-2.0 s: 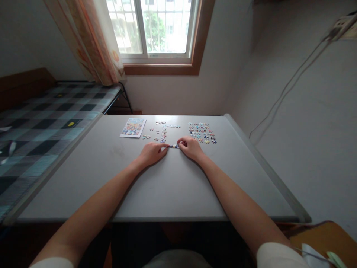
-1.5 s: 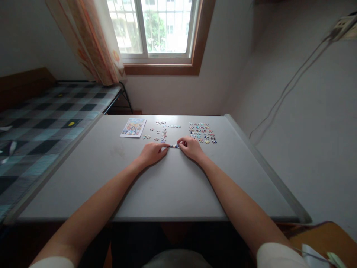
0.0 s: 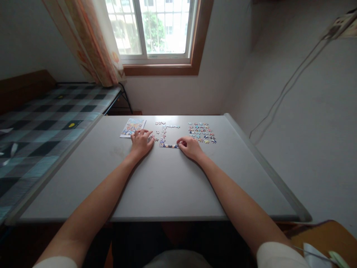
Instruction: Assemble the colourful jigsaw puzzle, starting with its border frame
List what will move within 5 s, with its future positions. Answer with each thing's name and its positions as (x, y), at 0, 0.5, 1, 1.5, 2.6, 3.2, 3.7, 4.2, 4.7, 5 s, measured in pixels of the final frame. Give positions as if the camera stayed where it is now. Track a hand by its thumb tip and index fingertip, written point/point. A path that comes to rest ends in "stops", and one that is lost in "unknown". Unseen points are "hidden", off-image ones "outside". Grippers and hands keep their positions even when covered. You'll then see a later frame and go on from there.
small colourful jigsaw piece: (152, 132) (152, 137) (153, 138) (171, 140) (178, 140) (178, 143) stops
left hand: (154, 138)/(154, 134) (152, 139)/(152, 138) (153, 140)/(152, 139) (167, 148)/(171, 142) (171, 157)/(175, 147) (174, 161)/(179, 151) stops
right hand: (180, 144)/(177, 144) (180, 144)/(177, 145) (180, 144)/(177, 144) (173, 143)/(170, 142) (180, 141)/(177, 140) (180, 143)/(176, 143) stops

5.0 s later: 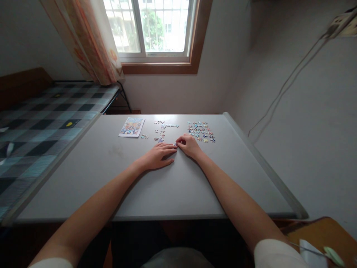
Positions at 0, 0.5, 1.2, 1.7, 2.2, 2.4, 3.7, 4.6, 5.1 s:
left hand: (173, 160)/(179, 152) (173, 161)/(180, 153) (165, 147)/(166, 143) (166, 149)/(168, 146) stops

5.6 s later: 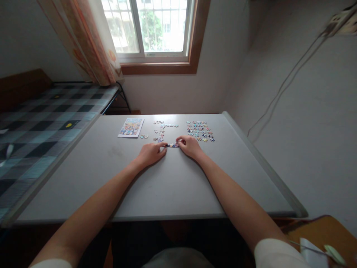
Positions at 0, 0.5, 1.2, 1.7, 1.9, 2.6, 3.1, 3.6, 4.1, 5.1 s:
small colourful jigsaw piece: (156, 131) (156, 131) (156, 131) (156, 131) (156, 133) (151, 135) (151, 138) (167, 143) (167, 144) (177, 141)
left hand: (166, 149)/(167, 146) (166, 149)/(167, 146) (166, 150)/(167, 146) (162, 143)/(160, 131) (163, 142)/(161, 132) (151, 139)/(152, 136) (152, 140)/(149, 138) (166, 145)/(167, 145) (167, 146)/(167, 147) (173, 159)/(179, 151)
right hand: (179, 143)/(176, 142) (179, 142)/(176, 142) (179, 142)/(176, 142) (179, 143)/(176, 142) (179, 143)/(176, 142) (180, 143)/(176, 142) (180, 143)/(176, 143) (174, 140)/(171, 140) (168, 145)/(168, 146) (179, 139)/(176, 141)

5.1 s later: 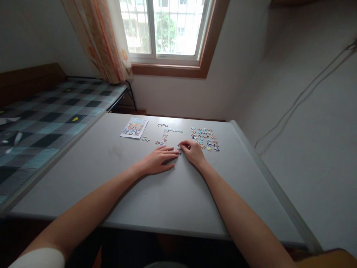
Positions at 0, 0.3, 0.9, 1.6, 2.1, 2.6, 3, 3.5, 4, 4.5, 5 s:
left hand: (174, 166)/(180, 158) (174, 166)/(181, 157) (173, 166)/(181, 157) (173, 166)/(181, 157) (173, 166)/(181, 158) (173, 166)/(180, 158) (173, 165)/(180, 159) (168, 156)/(172, 152) (170, 158)/(173, 155) stops

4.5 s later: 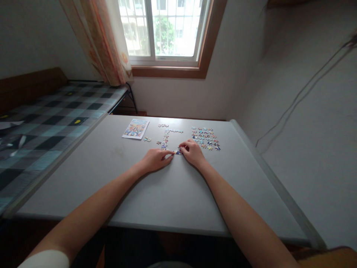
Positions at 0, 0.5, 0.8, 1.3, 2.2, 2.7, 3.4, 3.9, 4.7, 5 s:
small dark jigsaw piece: (159, 143) (159, 143) (159, 143) (159, 143) (159, 143) (159, 143) (159, 143) (159, 143) (163, 143) (169, 149)
left hand: (171, 158)/(174, 155) (171, 157)/(174, 155) (171, 157)/(174, 155) (171, 158)/(174, 155) (171, 158)/(174, 155) (171, 157)/(174, 155) (158, 143)/(157, 139) (158, 145)/(158, 143) (161, 144)/(163, 144) (170, 150)/(168, 151)
right hand: (182, 148)/(179, 148) (182, 148)/(179, 148) (182, 148)/(179, 148) (182, 148)/(179, 148) (182, 148)/(179, 148) (182, 148)/(179, 148) (185, 148)/(180, 142) (184, 148)/(179, 144) (182, 145)/(177, 144) (170, 152)/(167, 149)

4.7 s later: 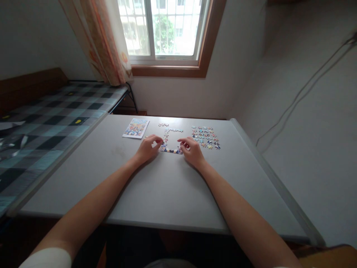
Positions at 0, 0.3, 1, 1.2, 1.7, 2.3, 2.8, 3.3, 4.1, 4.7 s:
small dark jigsaw piece: (163, 142) (169, 148) (182, 142) (182, 143) (179, 145) (178, 147) stops
left hand: (161, 143)/(163, 143) (170, 149)/(168, 149) (167, 152)/(171, 150) (167, 152)/(171, 151) (171, 156)/(173, 150) (171, 155)/(177, 155) stops
right hand: (182, 144)/(177, 143) (170, 151)/(167, 148) (184, 142)/(183, 142) (184, 143)/(182, 142) (181, 145)/(179, 144) (180, 146)/(177, 146) (178, 146)/(176, 146) (177, 147)/(176, 146) (182, 146)/(178, 144) (184, 146)/(181, 145)

